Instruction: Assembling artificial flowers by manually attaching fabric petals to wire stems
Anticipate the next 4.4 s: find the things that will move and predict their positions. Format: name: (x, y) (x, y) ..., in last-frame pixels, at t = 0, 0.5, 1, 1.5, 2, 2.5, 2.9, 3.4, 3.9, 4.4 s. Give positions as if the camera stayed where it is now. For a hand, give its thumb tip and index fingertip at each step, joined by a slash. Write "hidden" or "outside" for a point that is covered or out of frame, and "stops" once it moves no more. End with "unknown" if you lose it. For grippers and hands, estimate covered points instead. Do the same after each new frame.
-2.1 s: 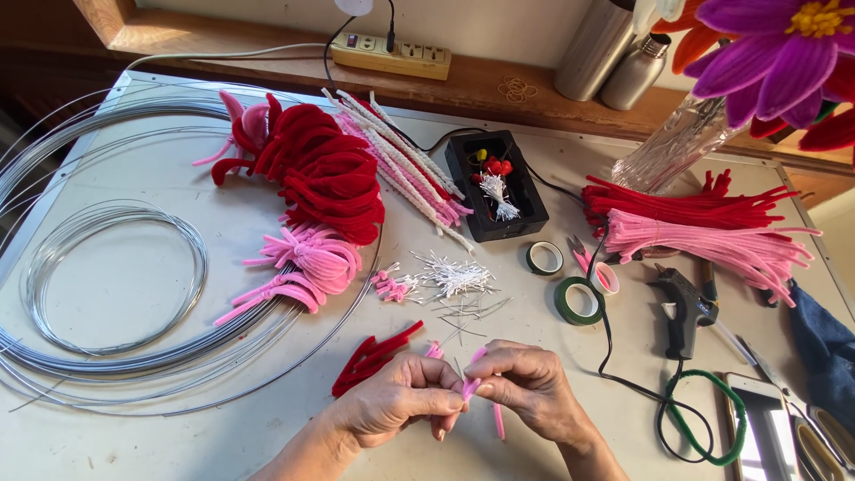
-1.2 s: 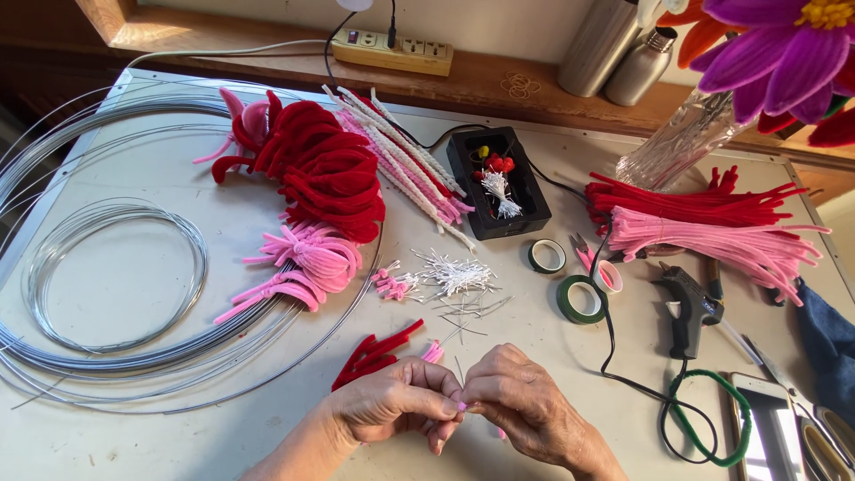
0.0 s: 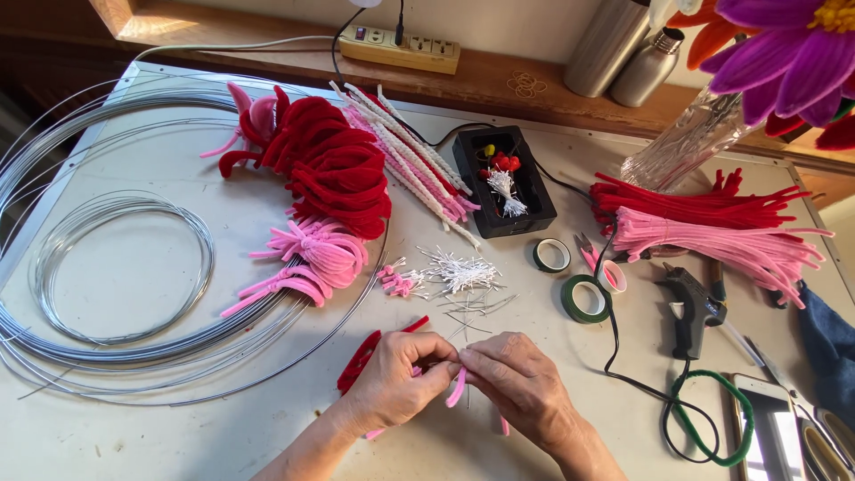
pink pipe-cleaner flower center with white stamens: (458, 377) (452, 365) (464, 348) (475, 352) (471, 374) (466, 365) (465, 353) (462, 348) (458, 358) (462, 360)
left hand: (459, 371)/(459, 379) (465, 372)/(463, 376) (458, 359)/(458, 369) (464, 364)/(480, 346) (482, 372)/(476, 355) (482, 371)/(479, 377) (470, 355)/(469, 370) (470, 356)/(470, 370) (466, 349)/(451, 382) (467, 348)/(457, 379)
right hand: (467, 371)/(463, 353) (478, 367)/(476, 364) (480, 361)/(471, 363) (487, 357)/(482, 370) (483, 365)/(485, 379) (489, 360)/(487, 365) (480, 364)/(480, 358) (481, 363)/(478, 358) (473, 361)/(463, 354) (483, 361)/(473, 359)

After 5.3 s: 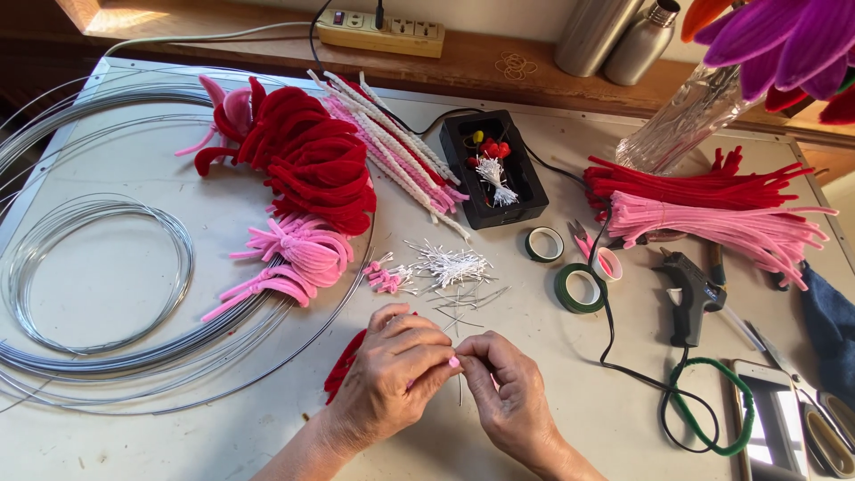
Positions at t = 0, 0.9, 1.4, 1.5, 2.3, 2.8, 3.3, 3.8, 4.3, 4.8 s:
left hand: (459, 360)/(448, 361) (464, 366)/(464, 346) (455, 359)/(455, 357) (458, 356)/(455, 353) (470, 368)/(459, 318) (464, 357)/(447, 357) (457, 369)/(468, 343) (463, 364)/(448, 354) (468, 380)/(467, 365) (466, 366)/(459, 360)

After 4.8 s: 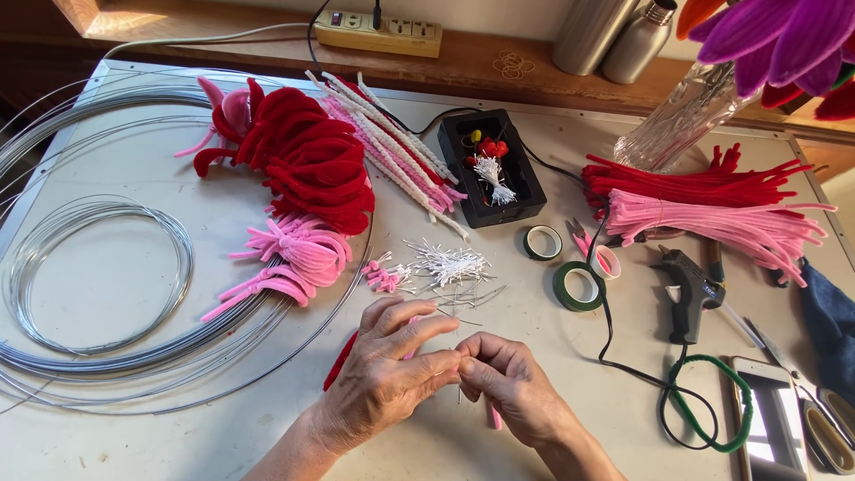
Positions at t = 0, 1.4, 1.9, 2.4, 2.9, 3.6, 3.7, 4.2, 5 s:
pink pipe-cleaner flower center with white stamens: (458, 363) (447, 338) (464, 360) (373, 273) (376, 299) stops
left hand: (462, 365)/(456, 360) (449, 343)/(451, 340) (452, 355)/(456, 354) (374, 282)/(378, 274) (406, 322)/(399, 316) (429, 397)/(415, 395) (435, 393)/(421, 392) (432, 356)/(427, 353) (445, 363)/(434, 361)
right hand: (461, 363)/(458, 373) (465, 348)/(460, 342) (457, 360)/(469, 355) (480, 335)/(487, 337) (490, 333)/(493, 332) (494, 321)/(493, 313) (496, 314)/(493, 304) (452, 265)/(456, 264) (476, 241)/(474, 242)

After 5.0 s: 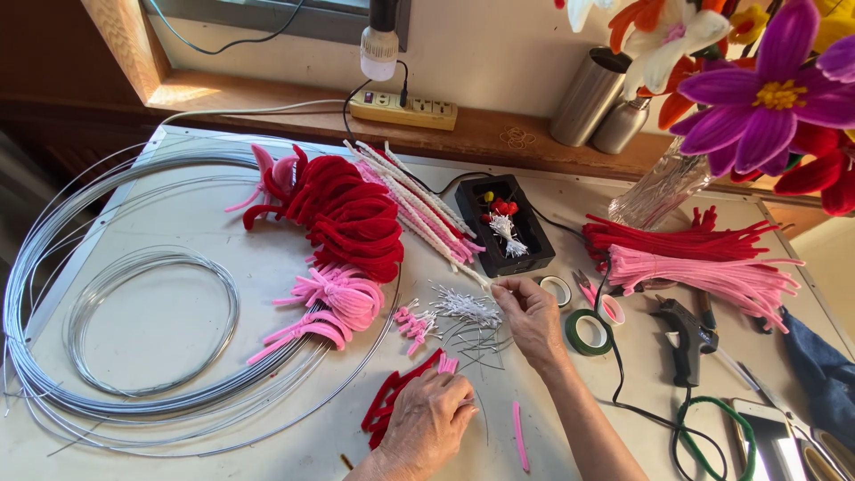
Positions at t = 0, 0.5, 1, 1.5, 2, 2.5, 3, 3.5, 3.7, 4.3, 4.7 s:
small bunch of white stamens: hidden hidden (473, 308) (482, 344) (461, 342) (424, 314) (443, 325) (452, 333) (455, 332) (468, 329) (464, 342)
left hand: (469, 405)/(460, 404) (470, 402)/(459, 399) (470, 401)/(458, 396) (483, 353)/(478, 335) (460, 341)/(461, 344) (426, 318)/(426, 325) (441, 329)/(447, 327) (461, 341)/(455, 328) (459, 339)/(455, 332) (466, 335)/(464, 326) (466, 346)/(466, 349)
right hand: (495, 289)/(493, 291) (480, 308)/(478, 311) (477, 311)/(471, 305) (488, 345)/(502, 340) (463, 348)/(469, 344) (473, 310)/(477, 312) (485, 295)/(486, 298) (484, 293)/(491, 278) (487, 304)/(494, 295) (476, 336)/(479, 324) (485, 310)/(485, 299)

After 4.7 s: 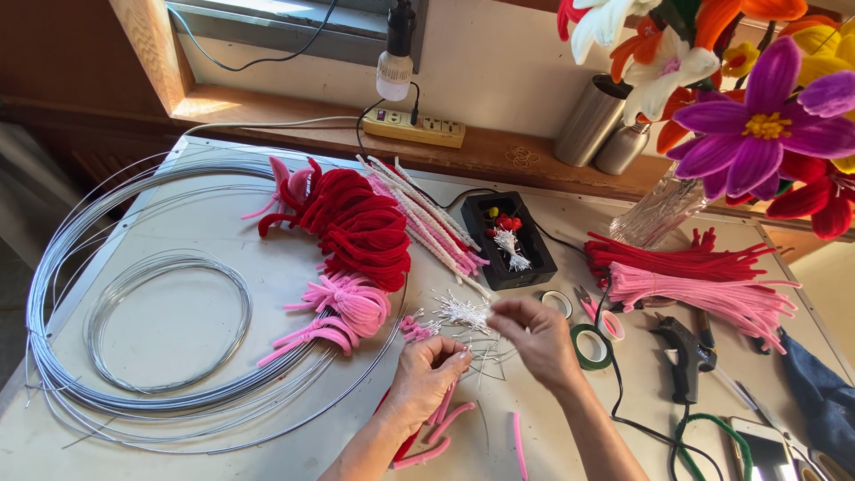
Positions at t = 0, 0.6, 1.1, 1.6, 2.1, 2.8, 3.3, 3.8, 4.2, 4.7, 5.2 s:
small bunch of white stamens: (468, 351) (476, 380) (477, 391) (480, 391) (483, 390) (476, 392) (479, 389) (479, 393) (485, 387) (480, 400) (479, 408)
left hand: (469, 356)/(469, 359) (484, 388)/(483, 389) (479, 393)/(477, 399) (477, 393)/(475, 396) (476, 393)/(474, 398) (471, 394)/(472, 399) (471, 395)/(471, 400) (471, 397)/(471, 404) (467, 389)/(468, 391) (479, 406)/(480, 383) (487, 424)/(484, 392)
right hand: (488, 321)/(489, 310) (486, 384)/(485, 380) (491, 381)/(487, 389) (498, 381)/(493, 390) (488, 413)/(474, 368) (482, 399)/(476, 385) (486, 394)/(487, 391) (487, 400)/(485, 386) (492, 392)/(490, 385) (486, 403)/(486, 400) (488, 412)/(486, 411)

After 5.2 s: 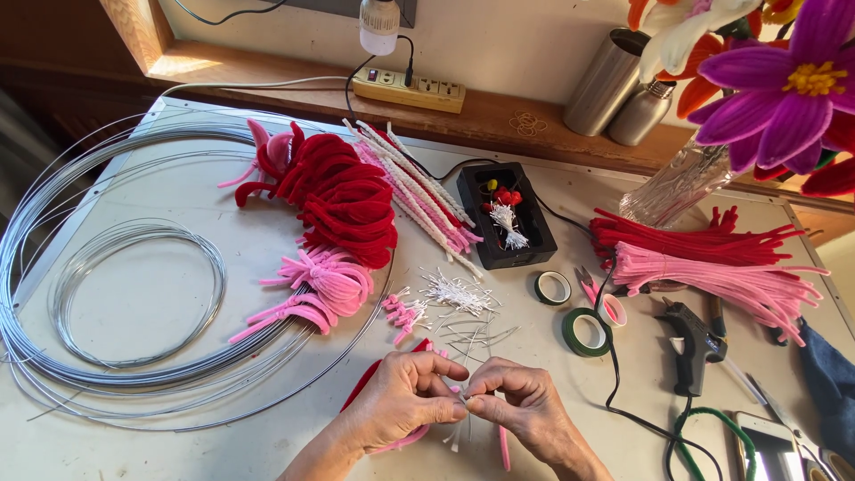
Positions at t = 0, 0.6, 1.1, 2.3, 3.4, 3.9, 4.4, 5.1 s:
small bunch of white stamens: (460, 397) (469, 389) (459, 392) (472, 367) (461, 371) (463, 367) (461, 364) (458, 372)
short pink pipe cleaner: hidden hidden hidden hidden (483, 352) (484, 356) (480, 362) (466, 390)
left hand: (467, 414)/(468, 379) (468, 394)/(473, 395) (464, 399)/(452, 417) (465, 369)/(456, 372) (473, 381)/(475, 373) (471, 377)/(473, 383) (465, 372)/(466, 388) (464, 376)/(459, 392)
right hand: (468, 402)/(466, 401) (480, 385)/(477, 384) (461, 403)/(458, 391) (504, 369)/(499, 364) (488, 380)/(486, 375) (482, 380)/(480, 380) (477, 381)/(471, 376) (476, 392)/(468, 378)

